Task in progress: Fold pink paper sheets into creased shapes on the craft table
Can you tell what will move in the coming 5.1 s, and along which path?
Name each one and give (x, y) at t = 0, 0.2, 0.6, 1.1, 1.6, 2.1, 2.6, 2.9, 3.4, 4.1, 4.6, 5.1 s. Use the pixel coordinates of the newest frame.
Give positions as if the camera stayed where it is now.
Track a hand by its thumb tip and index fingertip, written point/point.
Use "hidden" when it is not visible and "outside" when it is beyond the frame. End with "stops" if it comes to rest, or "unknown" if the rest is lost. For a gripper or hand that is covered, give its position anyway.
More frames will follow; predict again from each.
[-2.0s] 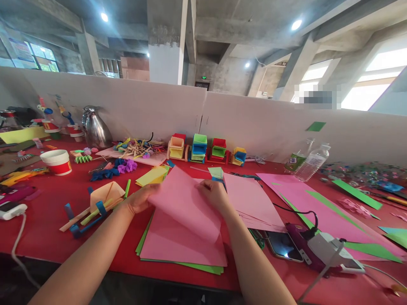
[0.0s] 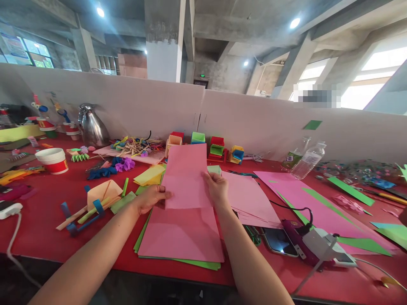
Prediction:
pink paper sheet: (186, 176) (202, 170) (198, 171) (192, 174) (175, 186) (177, 188) (177, 211) (179, 210) (176, 215) (181, 212) (184, 209) (187, 205)
left hand: (173, 194)/(172, 197) (169, 190)/(168, 193) (173, 195)/(171, 196) (177, 201)/(176, 201) (166, 181)/(169, 179) (163, 178)/(164, 177) (167, 181)/(169, 181) (163, 175)/(167, 181) (164, 178)/(165, 180) (166, 181)/(170, 184) (169, 184)/(172, 188) (173, 191)/(172, 193)
right hand: (207, 172)/(205, 177) (217, 170)/(214, 174) (215, 170)/(213, 174) (208, 171)/(206, 176) (195, 177)/(194, 182) (192, 179)/(193, 186) (189, 181)/(192, 189) (190, 180)/(192, 189) (189, 181)/(192, 191) (198, 178)/(203, 189) (200, 176)/(202, 187) (205, 174)/(206, 184)

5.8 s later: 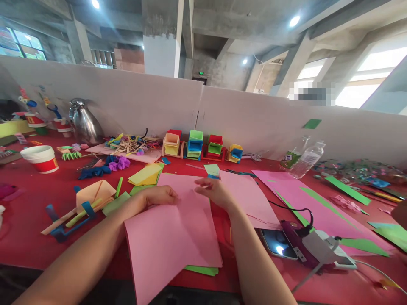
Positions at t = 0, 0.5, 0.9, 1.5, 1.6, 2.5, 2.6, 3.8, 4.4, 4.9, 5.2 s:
pink paper sheet: (162, 246) (165, 247) (174, 238) (191, 210) (190, 207) (182, 173) (178, 180) (173, 176) (176, 237) (179, 232) (176, 231)
left hand: (180, 204)/(176, 208) (184, 208)/(174, 212) (184, 198)/(179, 206) (168, 194)/(158, 200) (162, 190)/(155, 197) (164, 174)/(170, 170) (166, 174)/(171, 173) (162, 170)/(165, 169) (182, 203)/(180, 211) (181, 197)/(178, 203) (178, 195)/(176, 201)
right hand: (195, 189)/(194, 183) (188, 200)/(186, 202) (190, 187)/(191, 191) (207, 179)/(207, 183) (213, 176)/(212, 179) (197, 175)/(192, 176) (193, 178)/(191, 181) (189, 182)/(187, 187) (187, 190)/(185, 186) (187, 196)/(185, 198) (193, 192)/(192, 194)

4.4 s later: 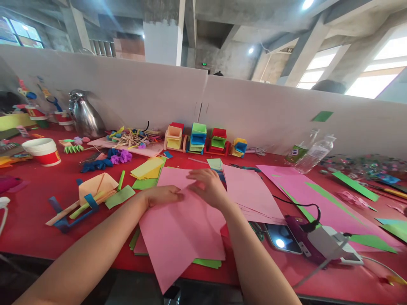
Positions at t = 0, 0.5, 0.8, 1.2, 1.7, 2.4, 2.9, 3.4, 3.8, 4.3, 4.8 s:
pink paper sheet: (179, 230) (182, 226) (179, 225) (178, 224) (192, 202) (186, 195) (191, 214) (189, 217) (171, 185) (185, 194) (169, 170)
left hand: (185, 197)/(183, 204) (185, 190)/(181, 197) (181, 188)/(180, 194) (180, 188)/(177, 194) (169, 175)/(165, 181) (165, 161)/(165, 168) (187, 176)/(183, 185) (184, 176)/(182, 180) (155, 158)/(154, 161) (180, 171)/(178, 174) (168, 165)/(175, 175)
right hand: (191, 184)/(189, 179) (191, 190)/(189, 191) (197, 186)/(196, 188) (193, 183)/(192, 183) (209, 175)/(206, 179) (206, 174)/(204, 177) (193, 179)/(192, 184) (196, 182)/(195, 186) (212, 177)/(212, 180) (188, 178)/(187, 178) (187, 184)/(177, 179)

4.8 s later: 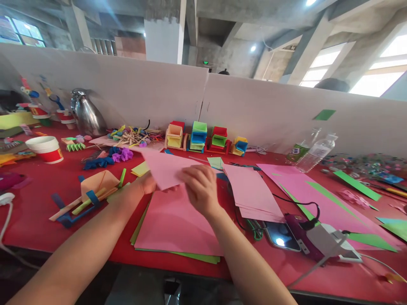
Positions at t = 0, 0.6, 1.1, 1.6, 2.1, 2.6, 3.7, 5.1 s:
pink paper sheet: (169, 168) (182, 172) (180, 166) (179, 184) (173, 202) (177, 210) (179, 204) (178, 204)
left hand: (168, 164)/(175, 173) (179, 172)/(184, 168) (181, 174)/(185, 166) unknown
right hand: (186, 182)/(176, 176) (185, 177)/(187, 168) (185, 177)/(186, 167) (206, 180)/(202, 182) (204, 184)/(198, 176) (208, 184)/(204, 170) (209, 185)/(201, 184) (209, 186)/(203, 185)

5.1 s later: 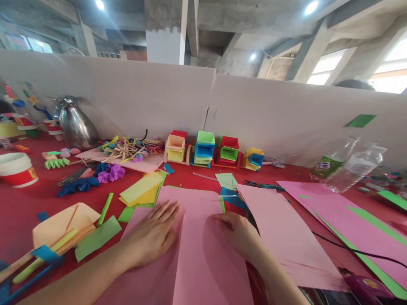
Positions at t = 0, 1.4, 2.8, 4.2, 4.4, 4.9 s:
pink paper sheet: (179, 252) (180, 256) (174, 231) (176, 227) (176, 228) (144, 232)
left hand: (175, 230)/(182, 209) (173, 236)/(176, 212) (169, 225)/(165, 204) (166, 249)/(165, 205) unknown
right hand: (222, 222)/(212, 218) (224, 217)/(217, 211) (218, 221)/(213, 208) (226, 222)/(219, 209) (223, 216)/(219, 202) (225, 226)/(218, 208)

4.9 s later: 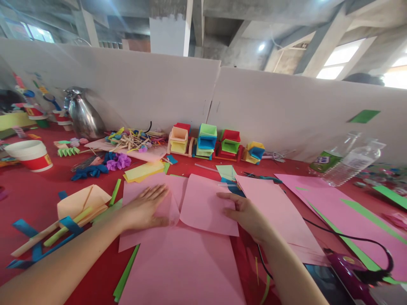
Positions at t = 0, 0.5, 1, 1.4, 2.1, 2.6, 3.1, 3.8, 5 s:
pink paper sheet: (151, 212) (152, 212) (156, 218) (143, 223) (174, 203) (186, 200) (186, 189) (185, 191) (178, 197)
pink paper half sheet: (209, 204) (213, 203) (208, 201) (181, 219) (177, 202) (186, 200) (186, 189) (185, 191) (178, 197)
left hand: (169, 220)/(168, 190) (170, 221)/(168, 189) (177, 234)/(180, 200) (139, 184)/(142, 184) (165, 183)/(165, 181) (176, 195)/(156, 210) (171, 190)/(162, 201) (180, 191)/(182, 191) (165, 190)/(168, 186)
right hand: (223, 209)/(217, 194) (228, 208)/(221, 196) (226, 198)/(221, 183) (195, 220)/(194, 199) (191, 209)/(204, 186) (208, 199)/(207, 189) (208, 198)/(201, 195) (204, 200)/(200, 198) (195, 229)/(178, 208)

